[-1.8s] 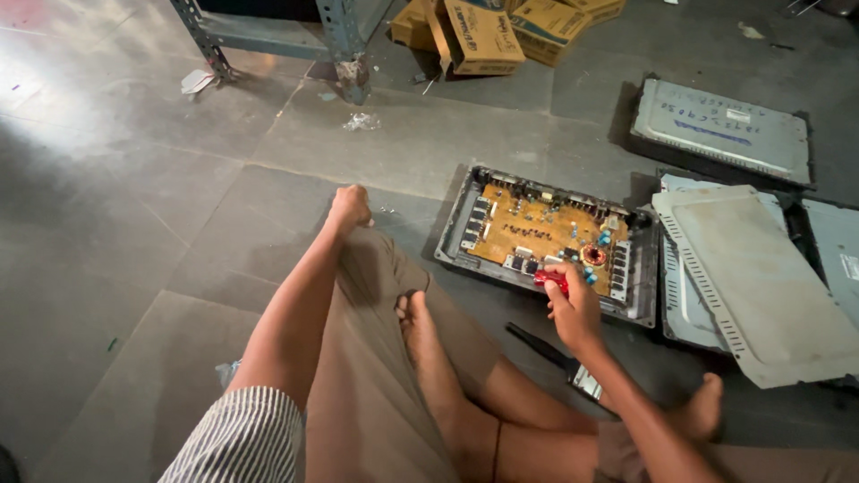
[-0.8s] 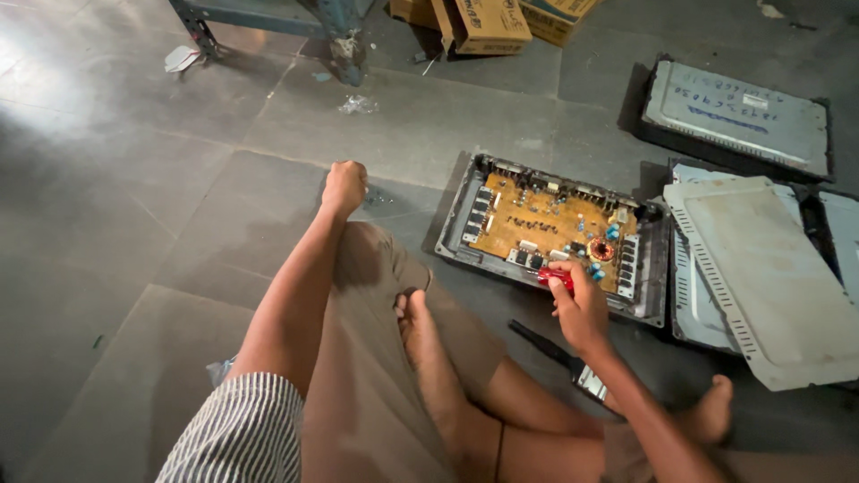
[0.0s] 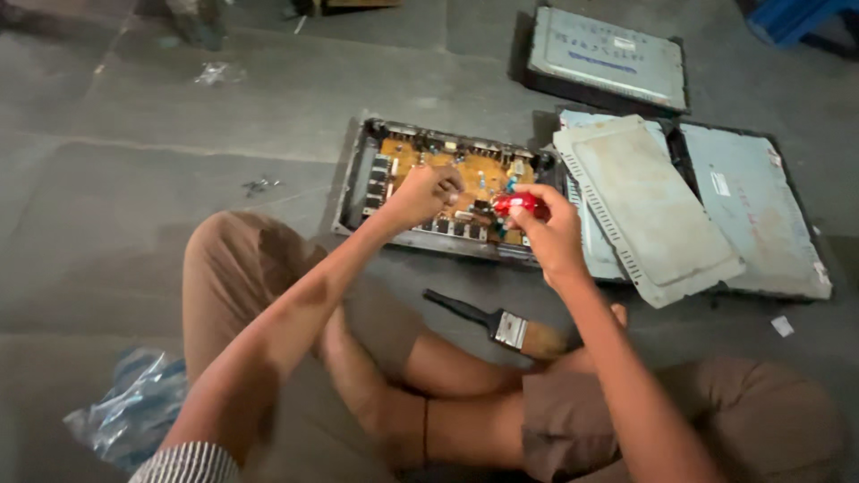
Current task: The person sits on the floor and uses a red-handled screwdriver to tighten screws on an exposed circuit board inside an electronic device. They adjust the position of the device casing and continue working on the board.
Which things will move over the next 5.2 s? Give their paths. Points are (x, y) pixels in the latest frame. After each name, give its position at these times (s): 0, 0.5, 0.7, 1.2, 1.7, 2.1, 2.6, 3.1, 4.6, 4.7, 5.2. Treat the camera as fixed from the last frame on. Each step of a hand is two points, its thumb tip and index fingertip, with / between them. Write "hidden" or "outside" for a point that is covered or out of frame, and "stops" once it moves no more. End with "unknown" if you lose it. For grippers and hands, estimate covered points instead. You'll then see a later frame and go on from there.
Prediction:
red-handled screwdriver: (517, 204) (502, 208) (499, 211) (488, 211) (487, 213) (490, 212) (473, 216) stops
left hand: (454, 197)/(461, 187) (459, 229)/(464, 215) (461, 231)/(466, 217) (461, 231)/(468, 218) (461, 228)/(466, 220) (460, 226)/(465, 220) (465, 217)/(477, 191) (459, 222)/(471, 184) (469, 223)/(471, 189) (471, 225)/(475, 188) (468, 227)/(469, 178)
right hand: (516, 211)/(516, 193) (502, 208)/(502, 192) (496, 213)/(500, 193) (491, 214)/(489, 190) (491, 217)/(485, 192) (490, 214)/(492, 193) (481, 218)/(468, 194) (472, 214)/(469, 191) (478, 212)/(480, 187) stops

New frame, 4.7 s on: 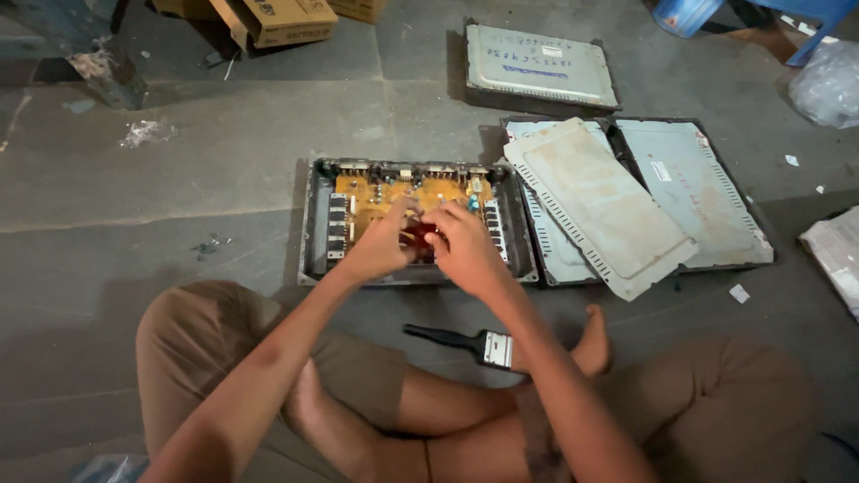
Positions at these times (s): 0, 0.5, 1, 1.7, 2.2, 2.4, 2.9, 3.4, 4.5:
left hand: (422, 249)/(420, 212) (420, 251)/(412, 203) (416, 253)/(413, 209) (391, 227)/(390, 203) (416, 247)/(413, 218) (418, 246)/(414, 222) (417, 247)/(413, 223) (418, 260)/(416, 228) (419, 258)/(427, 236)
right hand: (427, 236)/(426, 218) (431, 236)/(423, 218) (425, 250)/(417, 231) (428, 249)/(417, 232) (432, 247)/(412, 229) (428, 244)/(413, 231) (429, 247)/(416, 232) (428, 250)/(414, 226) (414, 256)/(418, 228)

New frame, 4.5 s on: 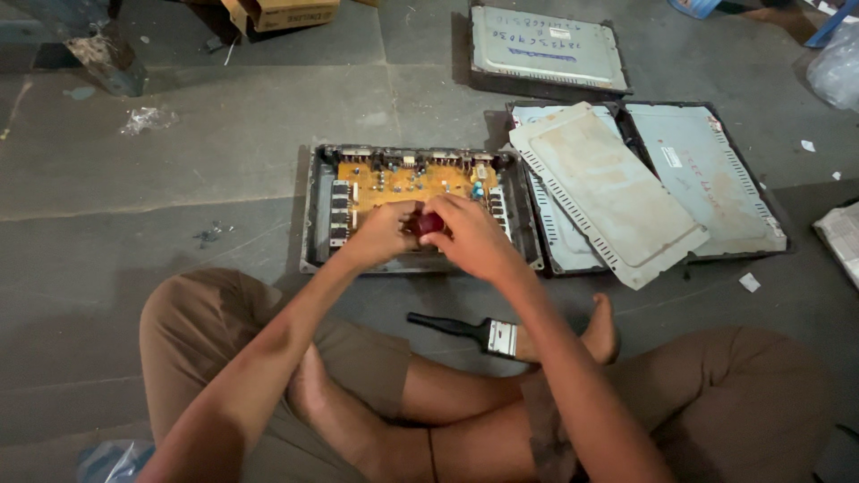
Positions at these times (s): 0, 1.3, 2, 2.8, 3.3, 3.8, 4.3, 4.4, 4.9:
right hand: (419, 241)/(423, 212) (422, 239)/(440, 214) (419, 236)/(422, 208) (420, 235)/(429, 206) (422, 238)/(444, 217) (424, 239)/(429, 205) (429, 231)/(434, 211) (426, 233)/(441, 210) (420, 235)/(431, 205)

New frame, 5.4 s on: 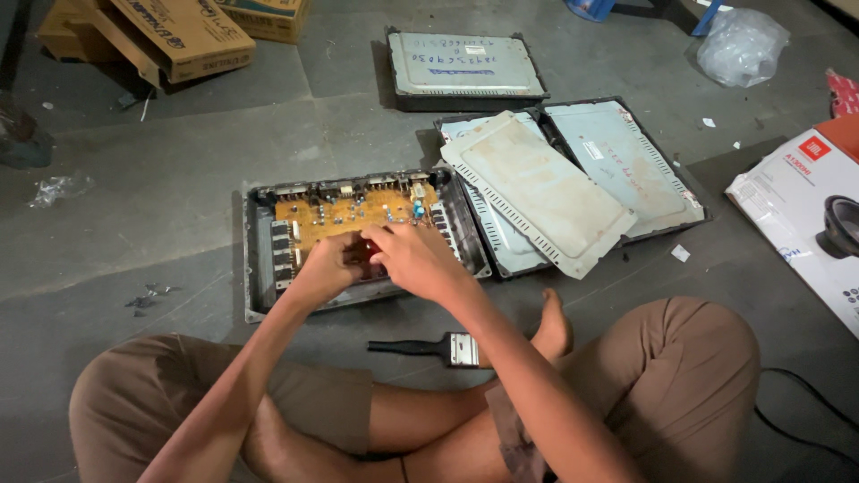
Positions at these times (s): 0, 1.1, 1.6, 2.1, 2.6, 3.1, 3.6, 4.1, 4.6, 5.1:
red-handled screwdriver: (372, 251) (368, 247) (361, 245) (371, 247) (373, 242) (373, 250) (371, 251) (364, 260) (355, 256) (358, 255)
left hand: (365, 269)/(374, 247) (369, 265)/(369, 250) (371, 261)/(371, 248) (368, 266)/(376, 249) (368, 256)/(370, 243) (366, 263)/(376, 246) (364, 263)/(374, 245) (368, 267)/(371, 253) (373, 269)/(365, 231) (366, 266)/(361, 234)
right hand: (363, 256)/(363, 233) (373, 263)/(361, 232) (370, 252)/(357, 233) (364, 261)/(374, 239) (367, 259)/(367, 229) (377, 257)/(363, 235) (379, 258)/(362, 236) (390, 262)/(360, 248) (369, 262)/(366, 245) (370, 261)/(368, 242)

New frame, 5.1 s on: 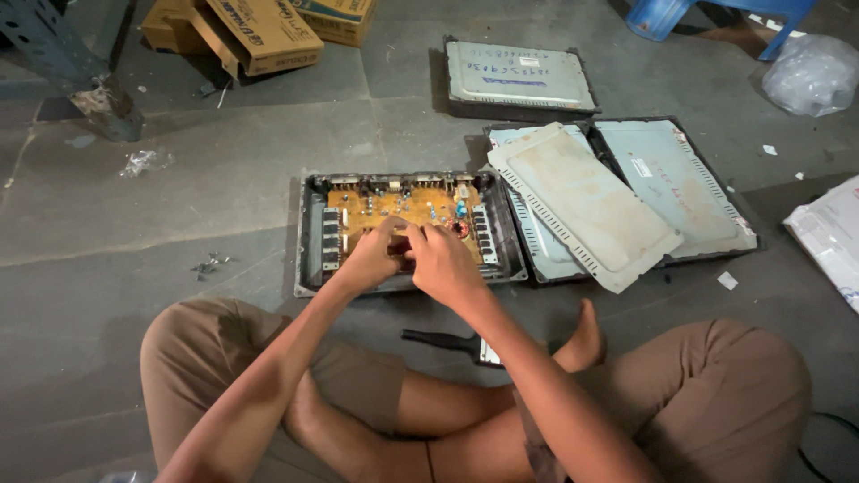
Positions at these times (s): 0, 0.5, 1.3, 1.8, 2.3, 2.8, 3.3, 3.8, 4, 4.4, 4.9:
red-handled screwdriver: (403, 246) (405, 249) (418, 240) (415, 242) (414, 245) (416, 249) (434, 231) (455, 219) (459, 212) (448, 230) (439, 230)
left hand: (407, 258)/(405, 228) (408, 257)/(405, 238) (412, 255)/(414, 225) (411, 256)/(415, 231) (415, 254)/(410, 226) (221, 233)/(201, 225) (205, 240)/(195, 235) (313, 207)/(315, 191) (415, 225)/(415, 211) (417, 227)/(418, 218) (413, 219)/(422, 224)
right hand: (413, 252)/(413, 234) (420, 262)/(408, 240) (414, 251)/(420, 235) (405, 253)/(418, 237) (411, 252)/(416, 232) (401, 259)/(412, 244) (421, 235)/(426, 229) (448, 220)/(448, 217) (463, 202)/(457, 208) (431, 234)/(433, 231) (420, 235)/(426, 220)

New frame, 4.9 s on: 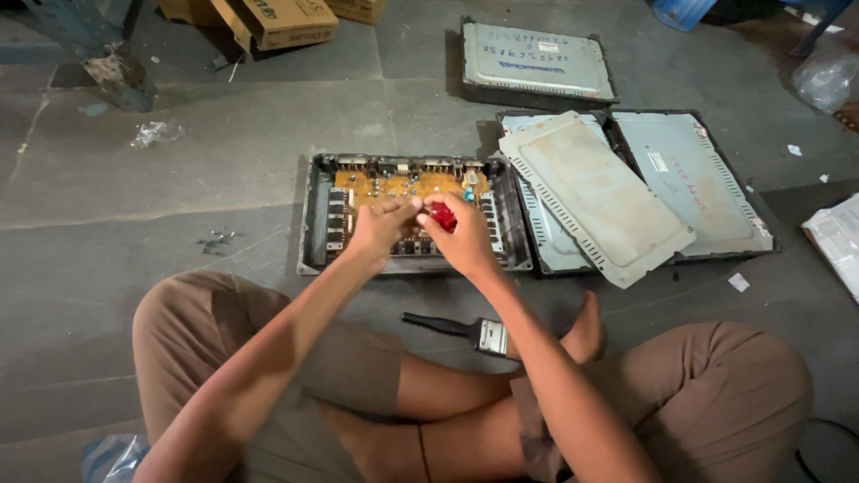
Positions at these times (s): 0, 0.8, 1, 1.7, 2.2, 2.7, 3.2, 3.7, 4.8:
red-handled screwdriver: (440, 215) (462, 198) (462, 198) (459, 203) (453, 214) (457, 217) (470, 209) (470, 217) (467, 218)
left hand: (415, 202)/(424, 208) (421, 214)/(426, 215) (420, 214)/(426, 215) (424, 223)/(428, 218) (419, 235)/(429, 223) (421, 234)/(432, 218) (443, 230)/(445, 210) (445, 238)/(447, 215) (442, 243)/(447, 215)
right hand: (420, 219)/(427, 204) (457, 188)/(456, 175) (456, 190)/(455, 175) (455, 200)/(452, 179) (440, 217)/(444, 197) (440, 225)/(446, 207) (452, 217)/(460, 199) (455, 229)/(460, 211) (454, 234)/(457, 213)

